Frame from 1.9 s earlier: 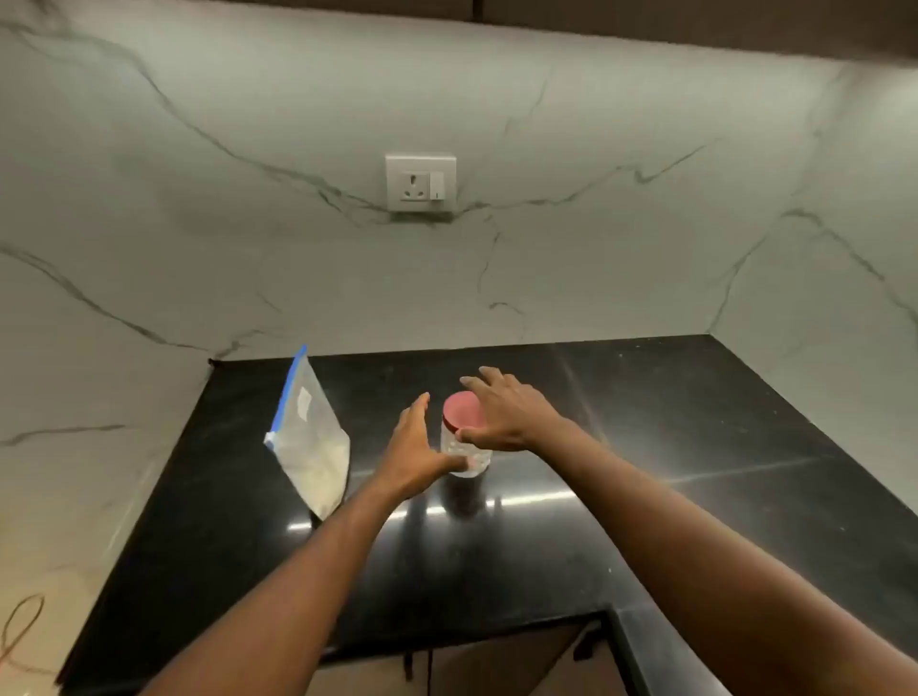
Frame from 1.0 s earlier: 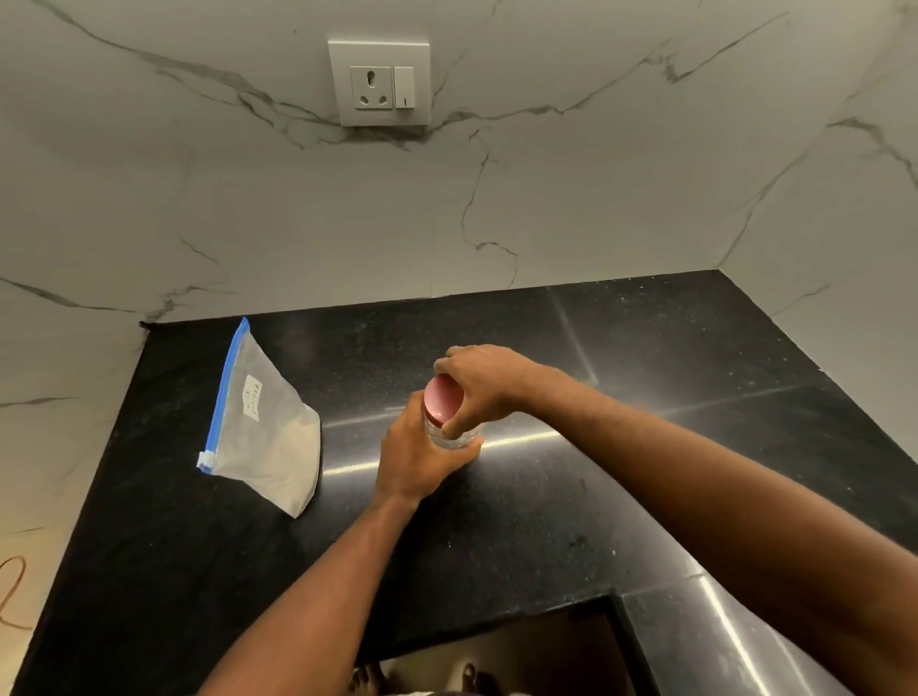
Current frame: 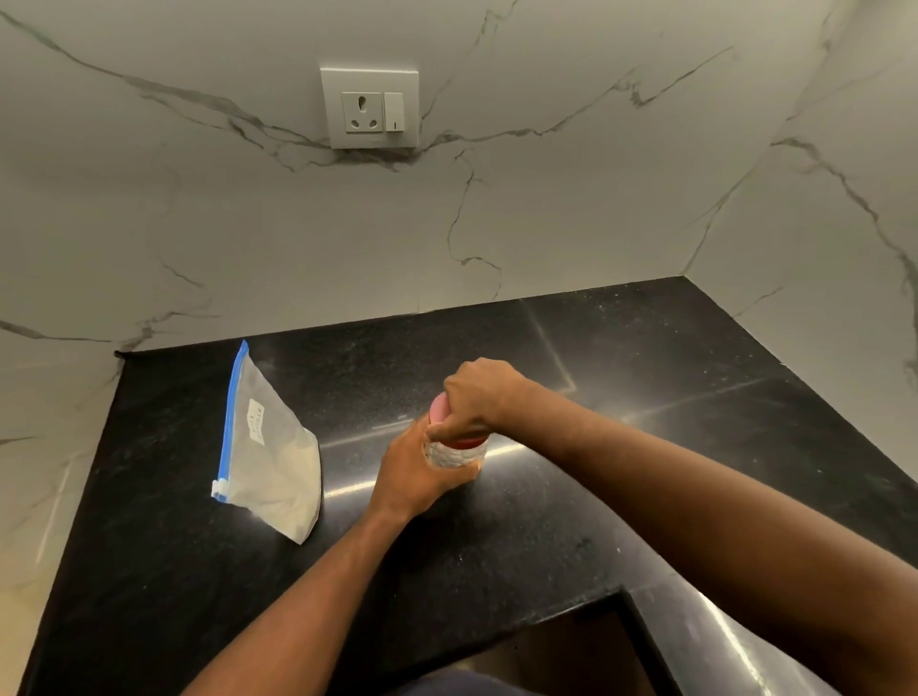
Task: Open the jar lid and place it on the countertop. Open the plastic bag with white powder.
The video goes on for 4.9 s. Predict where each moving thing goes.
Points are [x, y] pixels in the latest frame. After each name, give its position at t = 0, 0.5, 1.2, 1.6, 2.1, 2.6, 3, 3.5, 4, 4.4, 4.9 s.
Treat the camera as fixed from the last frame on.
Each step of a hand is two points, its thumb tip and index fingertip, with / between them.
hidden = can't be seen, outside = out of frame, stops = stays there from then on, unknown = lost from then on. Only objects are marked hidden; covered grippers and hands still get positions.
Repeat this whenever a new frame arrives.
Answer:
red jar lid: [452, 416] [459, 422] [529, 423] stops
clear plastic bag with blue zipper: [268, 449] [268, 449] [268, 449] [268, 449] [268, 449] [280, 479] [280, 472] [283, 458] [275, 454] [281, 465] [289, 466]
left hand: [486, 465]/[457, 420] [476, 465]/[449, 419] [488, 477]/[415, 406] [397, 451]/[374, 432] [243, 516]/[211, 502] [230, 494]/[219, 499] [236, 487]/[219, 488] [232, 496]/[219, 496] [167, 476]/[184, 458] [231, 407]/[243, 417] [255, 424]/[265, 423]
right hand: [427, 434]/[462, 403] [483, 428]/[415, 405] [512, 453]/[541, 441] [418, 422]/[428, 415] [230, 491]/[182, 490] [236, 477]/[206, 480] [225, 471]/[209, 472] [266, 388]/[235, 387] [255, 351]/[257, 337] [236, 395]/[248, 406] [262, 391]/[265, 413]

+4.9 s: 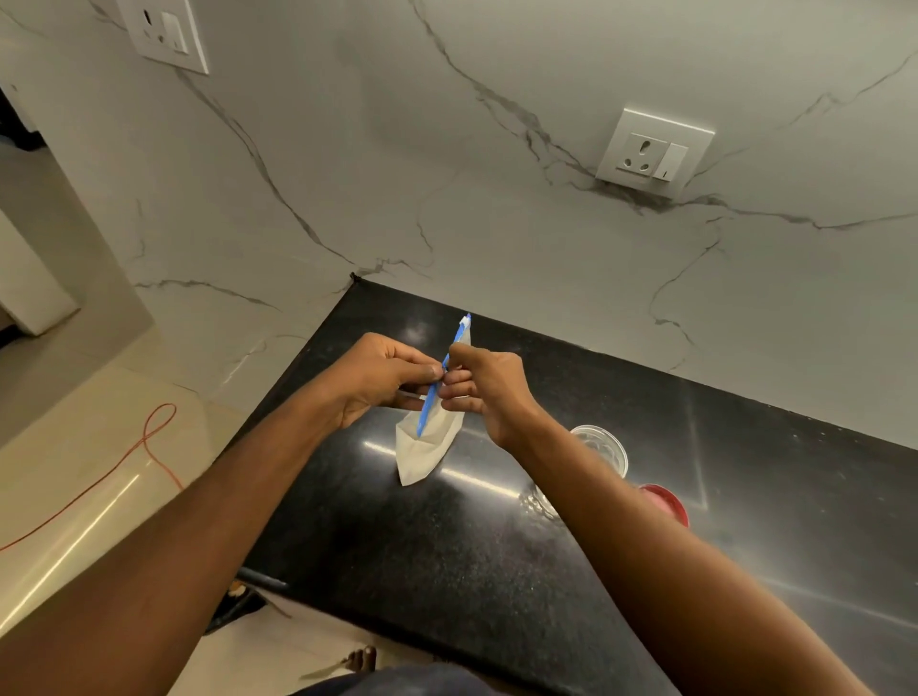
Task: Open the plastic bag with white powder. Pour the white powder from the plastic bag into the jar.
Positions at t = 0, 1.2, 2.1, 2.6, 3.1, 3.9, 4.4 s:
clear plastic bag with blue zipper: [432, 419] [450, 401] [682, 405] [727, 451] [717, 440] [705, 442] [690, 430]
left hand: [437, 371]/[443, 374] [492, 338]/[478, 359] [782, 315]/[760, 343] [683, 383]/[688, 399] [640, 389]/[640, 384] [612, 397]/[617, 390] [599, 397]/[602, 389]
right hand: [451, 349]/[443, 367] [522, 400]/[510, 380] [775, 439]/[778, 437] [869, 459]/[900, 466] [872, 426]/[911, 430] [853, 409]/[892, 416] [820, 408]/[867, 393]

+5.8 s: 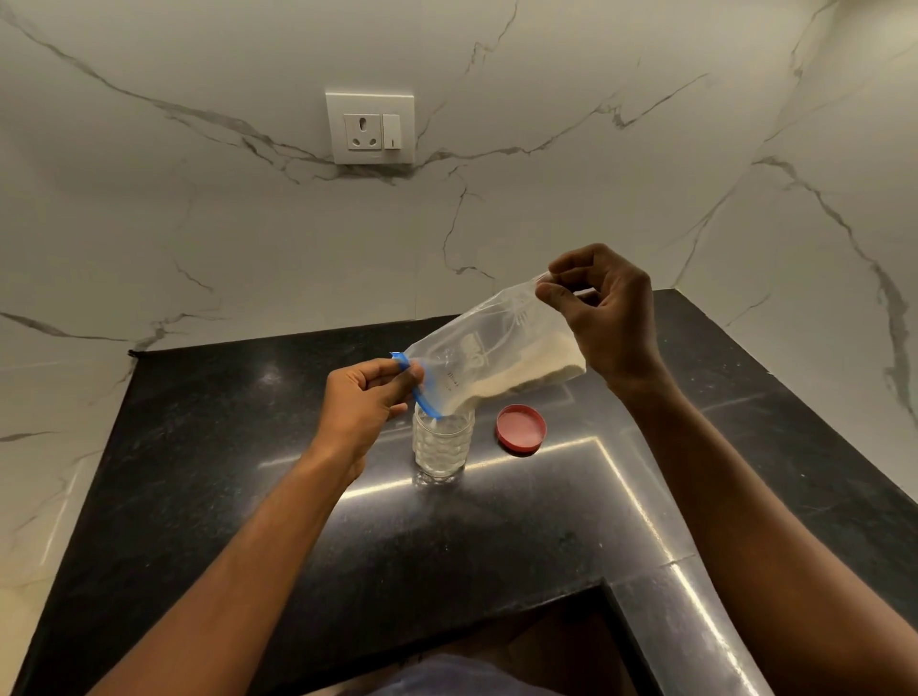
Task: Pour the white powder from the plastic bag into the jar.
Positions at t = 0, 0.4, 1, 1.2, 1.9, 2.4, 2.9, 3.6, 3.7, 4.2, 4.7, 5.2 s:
clear plastic bag with blue zipper: [495, 349] [495, 349] [495, 346] [495, 341] [495, 339] [496, 336] [497, 343] [514, 359] [513, 361] [508, 361] [485, 349] [480, 344]
left hand: [416, 370]/[414, 359] [410, 371]/[410, 361] [414, 370]/[413, 360] [414, 366]/[413, 355] [415, 366]/[416, 354] [413, 366]/[415, 356] [417, 375]/[416, 367] [545, 298]/[542, 303] [544, 304]/[544, 306] [537, 305]/[539, 305] [415, 395]/[398, 381] [418, 382]/[420, 372]
right hand: [539, 284]/[553, 270] [542, 278]/[556, 261] [543, 275]/[558, 260] [545, 272]/[559, 255] [545, 265]/[559, 253] [546, 264]/[559, 251] [544, 270]/[553, 259] [542, 302]/[569, 265] [542, 333]/[563, 280] [549, 341]/[548, 336] [556, 321]/[548, 329] [547, 318]/[539, 319]

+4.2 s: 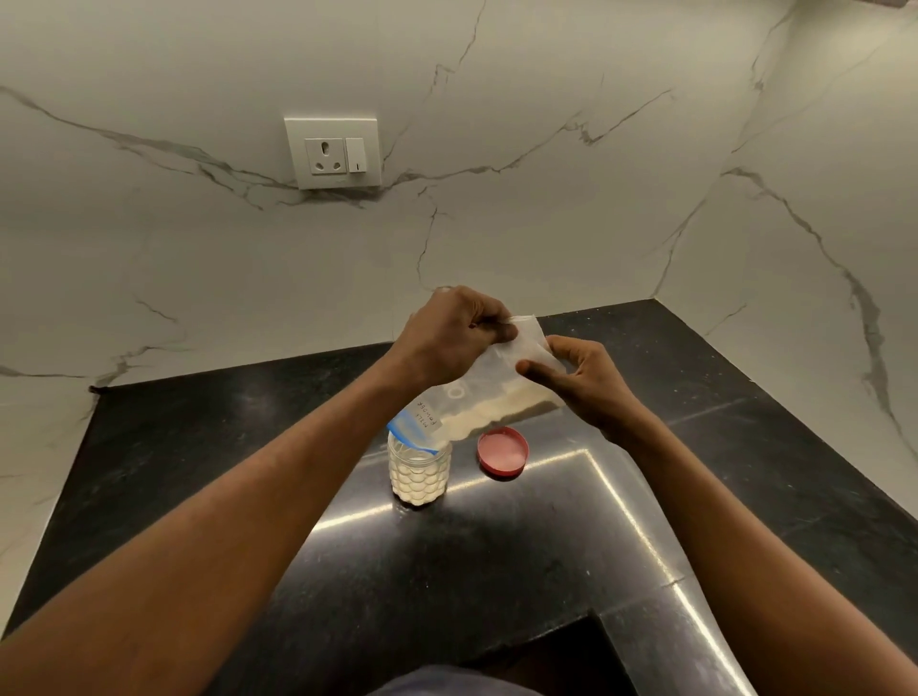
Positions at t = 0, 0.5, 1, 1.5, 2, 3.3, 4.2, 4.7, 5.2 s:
clear plastic bag with blue zipper: [480, 387] [456, 376] [451, 371] [450, 370] [451, 375] [446, 377] [457, 383] [449, 374] [444, 371]
left hand: [507, 330]/[509, 328] [383, 429]/[367, 413] [388, 412]/[391, 401] [387, 414]/[390, 407] [388, 421]/[391, 411] stops
right hand: [522, 366]/[522, 359] [527, 345]/[521, 352] [519, 342]/[511, 343] [518, 339]/[509, 341] [517, 345]/[512, 347] [507, 344]/[502, 341] [525, 399]/[524, 371] [537, 375]/[537, 351] [533, 372]/[529, 360]

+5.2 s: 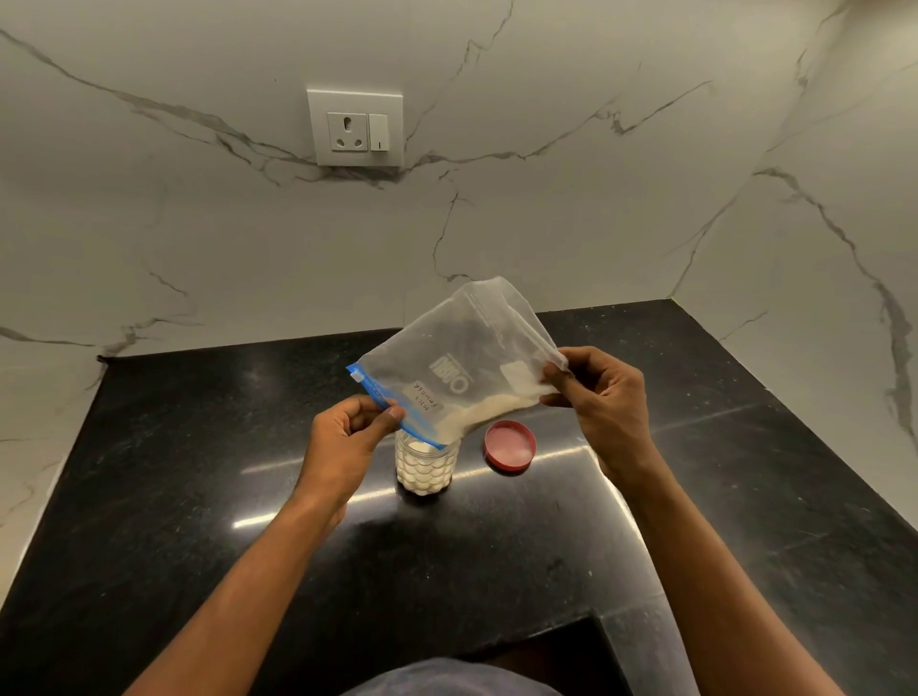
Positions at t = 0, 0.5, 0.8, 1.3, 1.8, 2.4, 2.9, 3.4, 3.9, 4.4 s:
clear plastic bag with blue zipper: [459, 363] [457, 365] [461, 366] [459, 365] [450, 363] [451, 364] [437, 369] [442, 369] [451, 381] [444, 370]
left hand: [395, 413]/[397, 401] [392, 406]/[395, 393] [393, 410]/[397, 397] [394, 412]/[397, 399] [394, 412]/[397, 397] [391, 414]/[396, 402] [390, 420]/[392, 415] [389, 424]/[389, 415] [390, 425]/[389, 410] [381, 418]/[379, 405]
right hand: [550, 369]/[547, 357] [547, 373]/[545, 363] [551, 371]/[551, 363] [547, 371]/[547, 361] [536, 366]/[538, 357] [514, 385]/[537, 352] [499, 382]/[504, 363] [506, 376]/[514, 358] [512, 391]/[520, 381] [511, 386]/[518, 379]

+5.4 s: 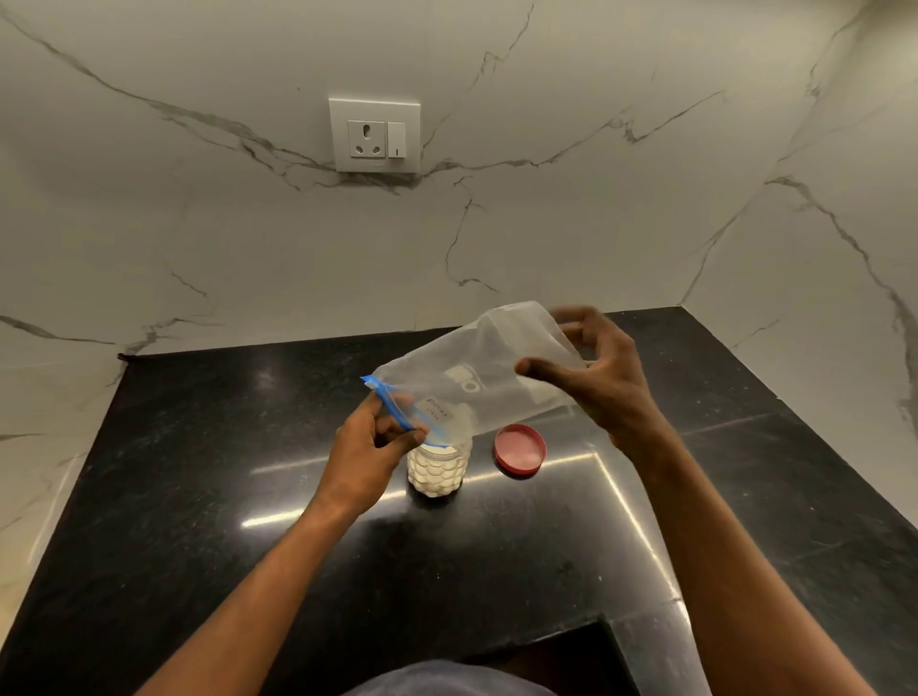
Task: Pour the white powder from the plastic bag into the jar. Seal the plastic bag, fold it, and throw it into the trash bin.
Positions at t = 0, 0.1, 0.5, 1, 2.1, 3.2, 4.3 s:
clear plastic bag with blue zipper: [476, 372] [477, 375] [479, 372] [481, 373] [464, 376] [447, 376] [430, 456]
left hand: [422, 431]/[411, 396] [424, 433]/[413, 396] [427, 431]/[413, 384] [408, 385]/[408, 380] [403, 398]/[392, 377] [449, 301]/[427, 279] [414, 323]/[423, 322]
right hand: [524, 360]/[545, 322] [516, 349]/[526, 316] [521, 310]/[523, 323] [527, 332]/[525, 320] [542, 382]/[539, 377] [480, 270]/[468, 258] [447, 313]/[449, 320]

